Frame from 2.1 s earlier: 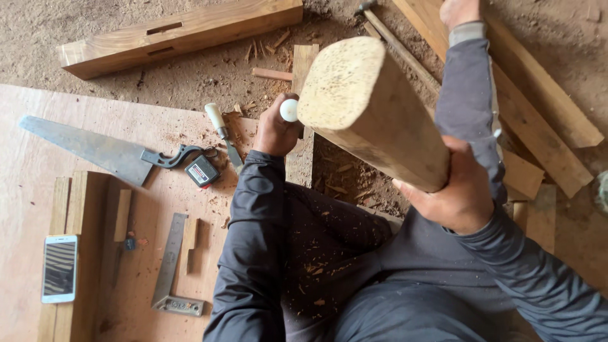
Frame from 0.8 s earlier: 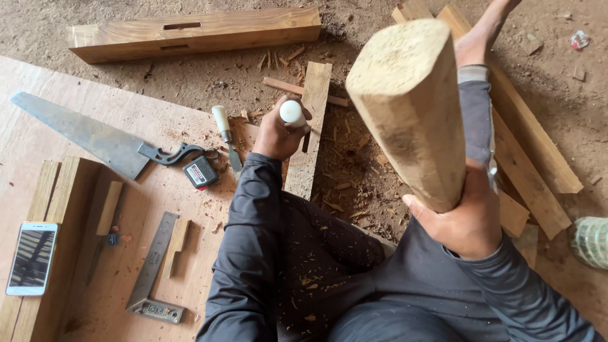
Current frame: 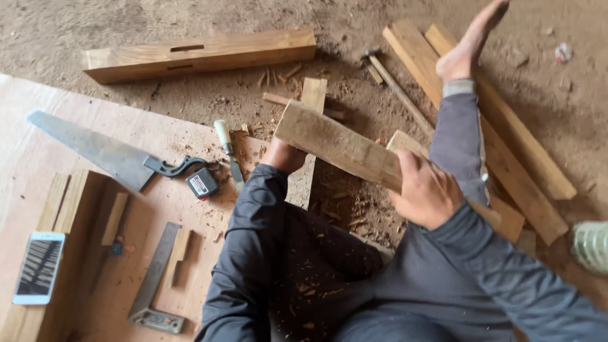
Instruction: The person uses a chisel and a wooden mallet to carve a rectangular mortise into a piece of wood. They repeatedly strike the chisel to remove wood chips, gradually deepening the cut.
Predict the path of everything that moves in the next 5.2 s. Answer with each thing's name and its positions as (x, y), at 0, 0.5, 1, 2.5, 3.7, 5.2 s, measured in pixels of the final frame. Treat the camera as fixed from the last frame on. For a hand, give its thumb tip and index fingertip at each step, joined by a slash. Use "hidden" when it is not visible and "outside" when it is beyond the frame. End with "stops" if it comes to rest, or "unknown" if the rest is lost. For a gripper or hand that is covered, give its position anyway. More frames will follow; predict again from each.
wooden club mallet: (361, 155) (358, 134) (357, 125) (353, 119) (359, 120) (439, 150)
white-handled mortise chisel: (311, 130) (308, 130) (309, 123) (305, 113) (310, 127) (284, 106)
left hand: (309, 134)/(317, 121) (313, 131)/(314, 123) (317, 129)/(313, 109) (322, 116)/(316, 108) (329, 123)/(321, 123) (302, 92)/(296, 97)
right hand: (391, 182)/(401, 142) (392, 173)/(403, 130) (387, 165)/(401, 134) (378, 162)/(394, 139) (391, 166)/(402, 142) (373, 174)/(386, 155)

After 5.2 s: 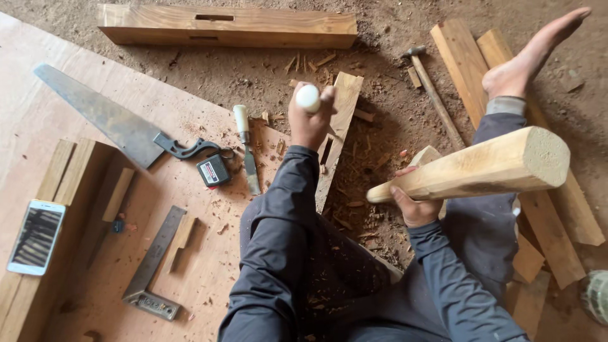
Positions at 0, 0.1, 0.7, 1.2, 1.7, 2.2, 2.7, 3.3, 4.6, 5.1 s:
wooden club mallet: (470, 173) (471, 169) (477, 163) (458, 153) (367, 148) (494, 147) (521, 147) (400, 123) (522, 120) (487, 114)
white-handled mortise chisel: (310, 103) (318, 95) (316, 100) (331, 125) (329, 125) (327, 125) (325, 125) (337, 123) (351, 119) (344, 117)
left hand: (331, 90)/(324, 95) (339, 96)/(317, 84) (331, 113)/(316, 84) (336, 133)/(341, 114) (333, 133)/(346, 125) (333, 137)/(336, 130) (332, 140)/(337, 132) (336, 135)/(342, 120) (350, 135)/(358, 120) (345, 129)/(350, 120)
right hand: (393, 187)/(411, 170) (394, 186)/(413, 167) (396, 183)/(421, 161) (386, 182)/(409, 162) (400, 194)/(419, 153) (429, 229)/(453, 204) (429, 219)/(454, 192) (412, 199)/(443, 154) (419, 207)/(442, 182) (423, 200)/(451, 168)

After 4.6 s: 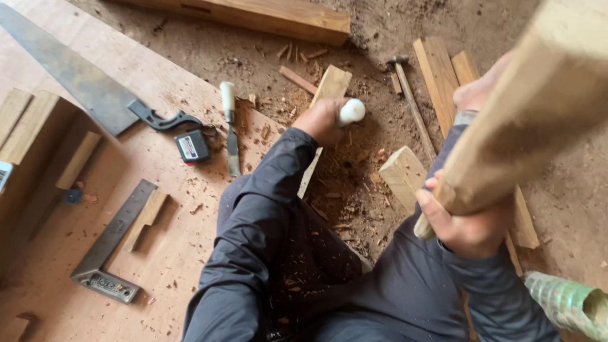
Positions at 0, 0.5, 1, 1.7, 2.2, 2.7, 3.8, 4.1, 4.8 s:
wooden club mallet: (518, 119) (486, 113) (526, 120) (487, 148) (395, 155) (434, 141) (426, 177) (439, 173) (451, 177)
white-handled mortise chisel: (349, 114) (342, 112) (328, 120) (335, 128) (329, 128) (321, 124) (340, 90) (308, 111) (303, 85)
left hand: (347, 129)/(355, 116) (341, 124)/(347, 115) (324, 130)/(336, 116) (333, 136)/(342, 121) (332, 133)/(340, 127) (322, 132)/(325, 127) (352, 91)/(343, 86) (325, 100)/(316, 103) (323, 68)/(316, 79)
right hand: (419, 194)/(440, 173) (421, 189)/(448, 161) (439, 201)/(462, 181) (421, 220)/(447, 195) (393, 212)/(422, 172) (403, 199)/(425, 169) (388, 192)/(402, 176) (392, 187)/(409, 169) (389, 186)/(405, 167)

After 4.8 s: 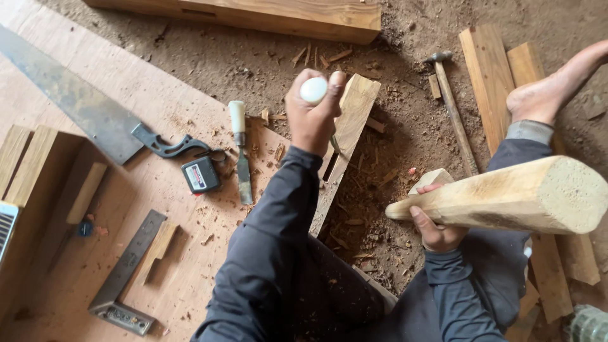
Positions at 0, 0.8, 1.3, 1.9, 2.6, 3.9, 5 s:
wooden club mallet: (494, 201) (477, 213) (562, 169) outside (391, 148) (391, 143) (471, 231)
white-handled mortise chisel: (315, 96) (318, 123) (334, 131) (343, 127) (331, 136) (354, 128) (348, 86)
left hand: (339, 75)/(331, 86) (341, 105)/(331, 118) (365, 128)/(349, 134) (366, 125)/(355, 129) (363, 125)/(358, 121) (366, 134)/(358, 130) (360, 99)/(359, 97)
right hand: (416, 206)/(437, 184) (409, 216)/(430, 194) (439, 240)/(456, 228) (464, 262)/(513, 212) (422, 206)/(459, 168) (430, 204)/(454, 173) (402, 231)/(417, 212)

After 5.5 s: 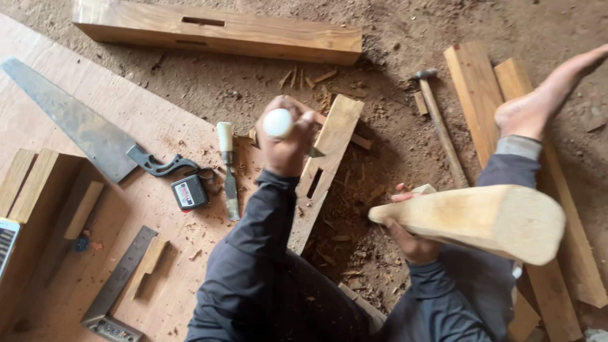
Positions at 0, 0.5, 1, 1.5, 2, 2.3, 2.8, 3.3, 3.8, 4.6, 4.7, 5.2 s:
wooden club mallet: (465, 219) (449, 216) (513, 216) (449, 197) (401, 189) (408, 188) (469, 198) (479, 201) (472, 188) (468, 176) (458, 180) (463, 168)
white-handled mortise chisel: (280, 126) (305, 138) (334, 156) (325, 159) (334, 152) (332, 124) (301, 148) (293, 123) (309, 130) (334, 98) (338, 115) (338, 71)
left hand: (307, 112)/(299, 121) (333, 135)/(317, 141) (350, 157)/(345, 151) (337, 162)/(331, 157) (336, 160)/(344, 149) (346, 137)/(344, 121) (324, 139)/(312, 138) (320, 105)/(299, 111) (340, 120)/(325, 128) (344, 117)/(340, 117) (346, 122)/(341, 121) (363, 76)/(350, 73)
right hand: (387, 218)/(410, 194) (382, 217)/(411, 192) (454, 259)/(495, 229) (431, 240)/(455, 206) (430, 235)/(444, 205) (417, 222)/(442, 198) (394, 216)/(422, 188) (391, 215)/(418, 182) (388, 210)/(417, 179) (388, 210)/(406, 182) (391, 207)/(413, 176) (395, 200)/(407, 181)

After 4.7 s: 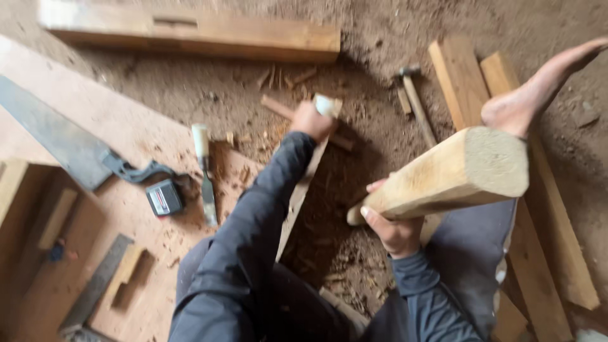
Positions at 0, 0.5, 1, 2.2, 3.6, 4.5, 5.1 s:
wooden club mallet: (437, 176) (443, 164) (452, 166) (462, 168) (452, 180) (466, 170) (493, 132)
white-handled mortise chisel: (323, 106) (315, 63) (270, 127) (308, 109) (303, 108) (328, 128) (331, 125)
left hand: (331, 114)/(327, 113) (340, 67)/(328, 64) (291, 112)/(281, 118) (326, 112)/(315, 108) (320, 109)/(313, 101) (333, 138)/(333, 121) (335, 140)/(332, 127)
right hand: (369, 204)/(391, 172) (374, 197)/(386, 176) (373, 202)/(398, 168) (382, 197)/(403, 169) (380, 206)/(408, 171) (426, 185)/(448, 164) (426, 172)/(430, 114)

